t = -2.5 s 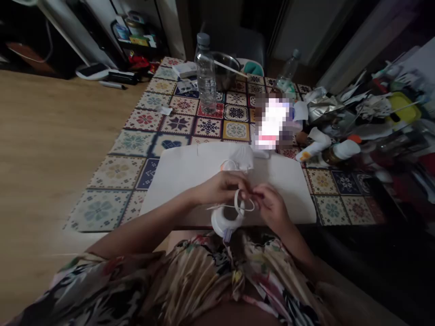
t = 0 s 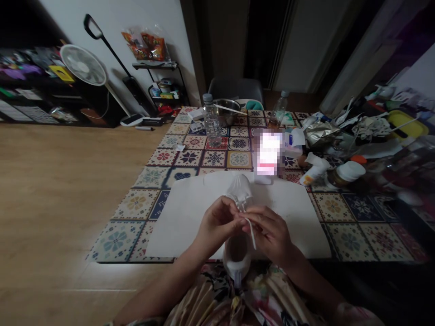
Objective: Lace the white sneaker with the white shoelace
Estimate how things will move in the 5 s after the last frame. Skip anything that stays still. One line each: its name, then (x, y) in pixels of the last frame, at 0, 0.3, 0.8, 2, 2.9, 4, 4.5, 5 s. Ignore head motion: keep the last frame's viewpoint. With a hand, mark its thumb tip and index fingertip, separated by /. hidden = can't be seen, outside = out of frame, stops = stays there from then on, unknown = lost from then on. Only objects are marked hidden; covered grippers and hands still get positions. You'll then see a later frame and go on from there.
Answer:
white shoelace: (243, 215) (243, 218) (242, 213) (238, 223) stops
left hand: (248, 222)/(237, 217) (248, 226)/(246, 215) (243, 231)/(240, 234) (195, 218)/(187, 212) (226, 229)/(227, 231) (240, 231)/(236, 222) (241, 231)/(235, 232) (240, 229)/(238, 230)
right hand: (245, 229)/(237, 216) (245, 227)/(237, 224) (248, 217)/(247, 218) (301, 218)/(298, 231) (251, 241)/(254, 241) (243, 227)/(242, 228) (243, 227)/(242, 232) (244, 228)/(240, 229)

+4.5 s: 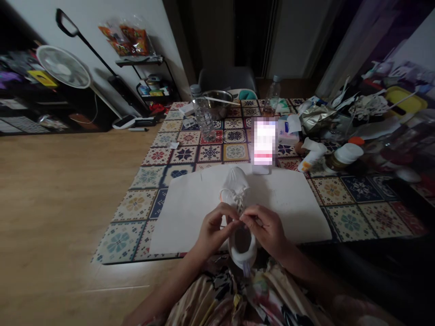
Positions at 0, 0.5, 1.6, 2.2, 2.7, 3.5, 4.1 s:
white shoelace: (239, 212) (239, 213) (236, 215) (238, 211) (235, 217) (239, 219) (239, 226)
left hand: (240, 222)/(235, 224) (238, 220)/(237, 221) (233, 210)/(225, 216) (229, 210)/(224, 207) (242, 225)/(236, 226) unknown
right hand: (242, 217)/(241, 222) (243, 219)/(239, 220) (239, 232)/(241, 233) (239, 224)/(244, 222) (254, 229)/(250, 233) (311, 198)/(301, 208) (246, 234)/(241, 237)

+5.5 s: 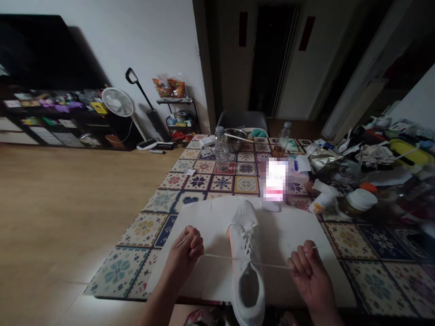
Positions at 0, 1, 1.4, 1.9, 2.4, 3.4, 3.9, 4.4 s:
left hand: (201, 228)/(195, 237) (229, 266)/(228, 276) (225, 270)/(227, 279) (220, 269)/(222, 278) (225, 271)/(222, 280) (235, 275)/(225, 284) (253, 263)/(248, 268) (254, 261)/(249, 260)
right hand: (307, 249)/(305, 263) (264, 265)/(260, 268) (268, 269)/(262, 273) (268, 270)/(264, 275) (276, 272)/(273, 277) (266, 258)/(265, 264) (256, 253)/(252, 256) (255, 259)/(254, 261)

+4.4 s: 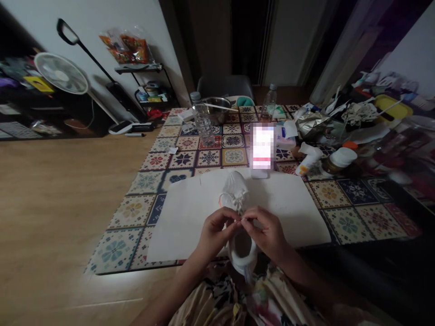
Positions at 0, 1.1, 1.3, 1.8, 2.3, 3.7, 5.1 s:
white shoelace: (240, 216) (241, 218) (241, 220) (240, 219) (241, 226) (246, 243) (239, 232)
left hand: (242, 223)/(239, 223) (243, 220)/(239, 222) (242, 222)/(238, 223) (234, 211)/(228, 215) (241, 232)/(239, 230) (249, 256)/(252, 229) (240, 238)/(234, 242)
right hand: (244, 221)/(242, 223) (247, 223)/(240, 222) (247, 228)/(240, 230) (250, 232)/(249, 232) (280, 282)/(275, 283) (253, 235)/(255, 245) (246, 244)/(238, 244)

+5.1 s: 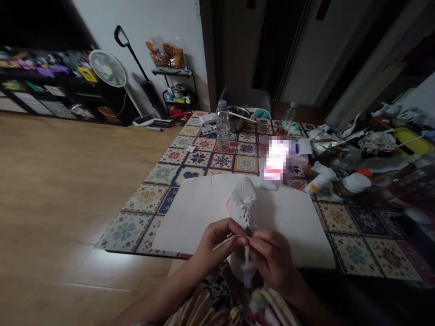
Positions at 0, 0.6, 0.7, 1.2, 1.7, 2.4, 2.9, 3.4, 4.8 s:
white shoelace: (247, 235) (245, 226) (245, 226) (245, 226) (246, 227) (249, 222) (247, 217) (247, 222) (244, 225)
left hand: (247, 241)/(240, 244) (204, 202)/(197, 209) (205, 202)/(202, 209) (227, 231)/(227, 240) (236, 219)/(236, 224) (253, 228)/(247, 224) (250, 227)/(243, 228) (248, 226)/(245, 230) (239, 232)/(240, 225)
right hand: (252, 248)/(245, 246) (304, 225)/(303, 236) (297, 227)/(295, 241) (264, 236)/(258, 240) (264, 230)/(259, 233) (249, 230)/(249, 229) (251, 227)/(247, 219) (247, 233)/(246, 233) (248, 235)/(242, 234)

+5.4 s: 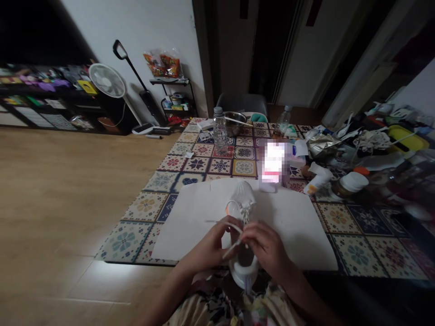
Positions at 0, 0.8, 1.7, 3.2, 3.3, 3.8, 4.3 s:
white shoelace: (240, 233) (243, 247) (246, 237) stops
left hand: (239, 246)/(242, 235) (244, 244)/(242, 250) (225, 242)/(224, 234) (251, 248)/(237, 248) (249, 247)/(237, 246) (193, 215)/(188, 221) (227, 245)/(225, 253)
right hand: (246, 245)/(240, 252) (254, 236)/(248, 238) (282, 224)/(279, 233) (249, 253)/(243, 253) (253, 254)/(248, 254) (309, 228)/(305, 237) (263, 247)/(261, 253)

